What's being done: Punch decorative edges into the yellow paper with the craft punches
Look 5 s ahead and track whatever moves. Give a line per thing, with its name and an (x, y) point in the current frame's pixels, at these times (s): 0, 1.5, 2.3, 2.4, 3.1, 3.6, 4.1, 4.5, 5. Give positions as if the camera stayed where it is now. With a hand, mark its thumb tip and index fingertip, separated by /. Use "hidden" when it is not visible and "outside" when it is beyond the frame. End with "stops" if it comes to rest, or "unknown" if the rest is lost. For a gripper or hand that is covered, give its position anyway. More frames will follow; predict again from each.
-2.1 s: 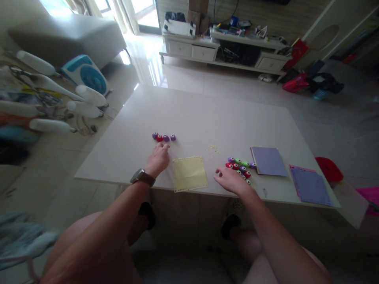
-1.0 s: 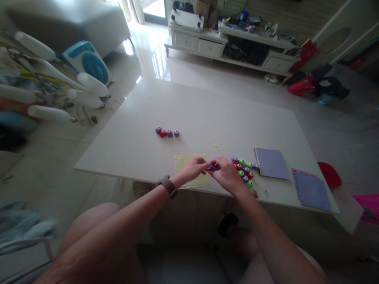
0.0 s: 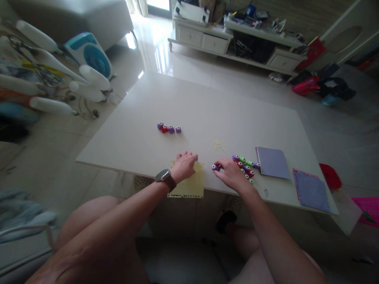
yellow paper sheet: (187, 181) (193, 184) stops
purple craft punch: (216, 167) (213, 172) (212, 172) (212, 172) (209, 173) stops
left hand: (193, 170)/(197, 163) (200, 168)/(202, 165) (200, 168)/(202, 166) (200, 168)/(202, 166) (200, 167)/(202, 165) (201, 170)/(203, 165) (201, 171)/(200, 168) (201, 171)/(200, 170) (201, 171)/(199, 171)
right hand: (216, 170)/(214, 169) (216, 173)/(211, 173) (215, 173)/(211, 173) (215, 173)/(210, 173) (211, 174)/(207, 175) (210, 173)/(205, 174) (208, 173)/(212, 176) stops

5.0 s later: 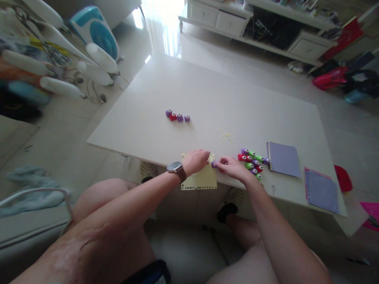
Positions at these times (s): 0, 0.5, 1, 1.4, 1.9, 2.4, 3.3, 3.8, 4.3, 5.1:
yellow paper sheet: (200, 174) (200, 174) (201, 174) (201, 172) (201, 172) (201, 173) (201, 172) (201, 172) (193, 163) (196, 162)
purple craft punch: (214, 165) (214, 166) (214, 165) (215, 165) (223, 165) (229, 164) (228, 165) (235, 164) hidden hidden
red craft punch: (174, 117) (174, 117) (174, 117) (174, 117) (174, 117) (174, 117) (174, 117) (174, 117) (174, 117) (174, 125)
left hand: (207, 162)/(206, 162) (217, 161)/(207, 163) (217, 163)/(208, 161) (211, 169)/(207, 159) (206, 168)/(205, 159) (206, 169)/(206, 160) (206, 168)/(205, 159) (206, 168)/(205, 160) (196, 155)/(195, 148) (173, 129)/(176, 125)
right hand: (214, 164)/(219, 168) (214, 165)/(219, 167) (212, 165)/(219, 165) (216, 164)/(220, 167) (225, 168)/(221, 163) (231, 166)/(229, 164) (226, 166)/(224, 158) (238, 165)/(231, 165) (231, 164)/(228, 164) (229, 164)/(228, 165)

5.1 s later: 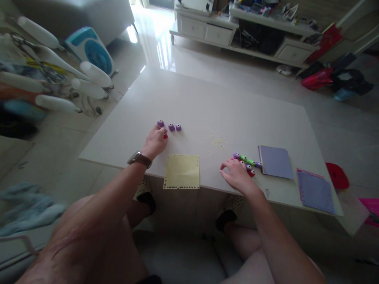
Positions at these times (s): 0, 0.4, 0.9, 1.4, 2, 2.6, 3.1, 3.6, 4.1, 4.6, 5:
red craft punch: (165, 136) (173, 138) (209, 157) (212, 159) (212, 153) (213, 151) (214, 152) (214, 154) (214, 155) (214, 152) (216, 156)
left hand: (165, 139)/(168, 135) (177, 141)/(179, 137) (216, 160)/(214, 155) (216, 164)/(214, 159) (216, 160)/(212, 153) (218, 160)/(214, 150) (218, 160)/(212, 151) (219, 160)/(213, 155) (218, 160)/(216, 154) (218, 159)/(214, 151) (214, 157)/(212, 155)
right hand: (221, 171)/(221, 171) (218, 169)/(218, 170) (206, 163)/(211, 161) (212, 163)/(212, 160) (212, 159)/(212, 152) (213, 157)/(216, 151) (217, 158)/(216, 151) (218, 159)/(216, 154) (217, 159)/(216, 154) (217, 158)/(215, 151) (213, 160)/(211, 154)

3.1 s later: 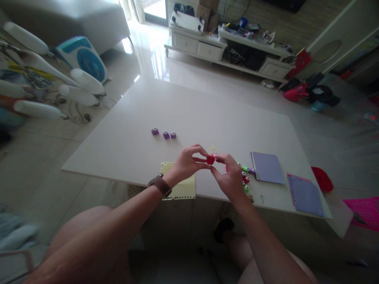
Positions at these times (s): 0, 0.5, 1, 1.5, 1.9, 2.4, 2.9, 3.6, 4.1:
red craft punch: (210, 159) (210, 162) (210, 162) (211, 160) (212, 164) (208, 168) (208, 171) (202, 180) (203, 180)
left hand: (214, 167)/(208, 159) (215, 168)/(209, 162) (214, 167)/(212, 161) (215, 166)/(210, 159) (210, 164)/(208, 162) (184, 173)/(187, 161) (184, 173)/(185, 170) (188, 174)/(190, 172) (188, 174)/(190, 171)
right hand: (213, 166)/(212, 158) (214, 166)/(212, 162) (213, 167)/(212, 161) (213, 166)/(211, 158) (209, 167)/(207, 162) (211, 173)/(205, 169) (212, 176)/(206, 173) (207, 181)/(202, 181) (208, 181)/(202, 181)

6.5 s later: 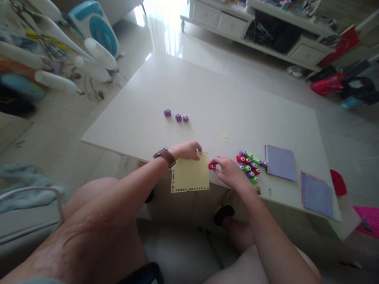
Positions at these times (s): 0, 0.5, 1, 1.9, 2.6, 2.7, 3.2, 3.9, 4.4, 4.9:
left hand: (198, 159)/(201, 155) (199, 159)/(201, 156) (200, 159)/(203, 157) (200, 161)/(204, 156) (201, 162)/(204, 155) (202, 161)/(205, 152) (212, 169)/(207, 164) (210, 169)/(209, 160) (197, 166)/(196, 158) (195, 166)/(196, 159)
right hand: (217, 168)/(211, 168) (214, 169)/(209, 169) (212, 167)/(208, 169) (208, 169)/(206, 169) (207, 166)/(211, 166) (207, 166)/(212, 166) (209, 167)/(214, 166) (208, 167)/(211, 165) (208, 167)/(213, 168) (216, 170)/(213, 168)

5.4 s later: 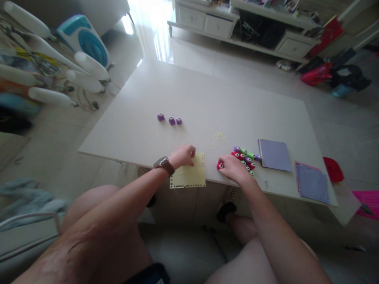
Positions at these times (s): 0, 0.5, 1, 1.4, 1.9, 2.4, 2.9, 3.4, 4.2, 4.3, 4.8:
yellow paper sheet: (188, 170) (188, 170) (188, 171) (188, 171) (188, 171) (188, 171) (188, 172) (185, 167) stops
left hand: (192, 166)/(192, 159) (192, 166)/(192, 159) (192, 166)/(193, 159) (192, 166)/(193, 159) (192, 166)/(193, 159) (193, 166)/(193, 159) (192, 166)/(193, 159) (189, 162)/(189, 155) (179, 138)/(177, 129) (176, 137)/(172, 125) (167, 131)/(163, 116)
right hand: (223, 167)/(218, 166) (220, 166)/(211, 162) (218, 168)/(208, 164) (220, 158)/(219, 150) (220, 161)/(217, 157) (217, 153)/(214, 149) (216, 150)/(214, 144) (215, 162)/(212, 159) (228, 161)/(225, 161) (223, 161)/(222, 161) (222, 159)/(221, 160)

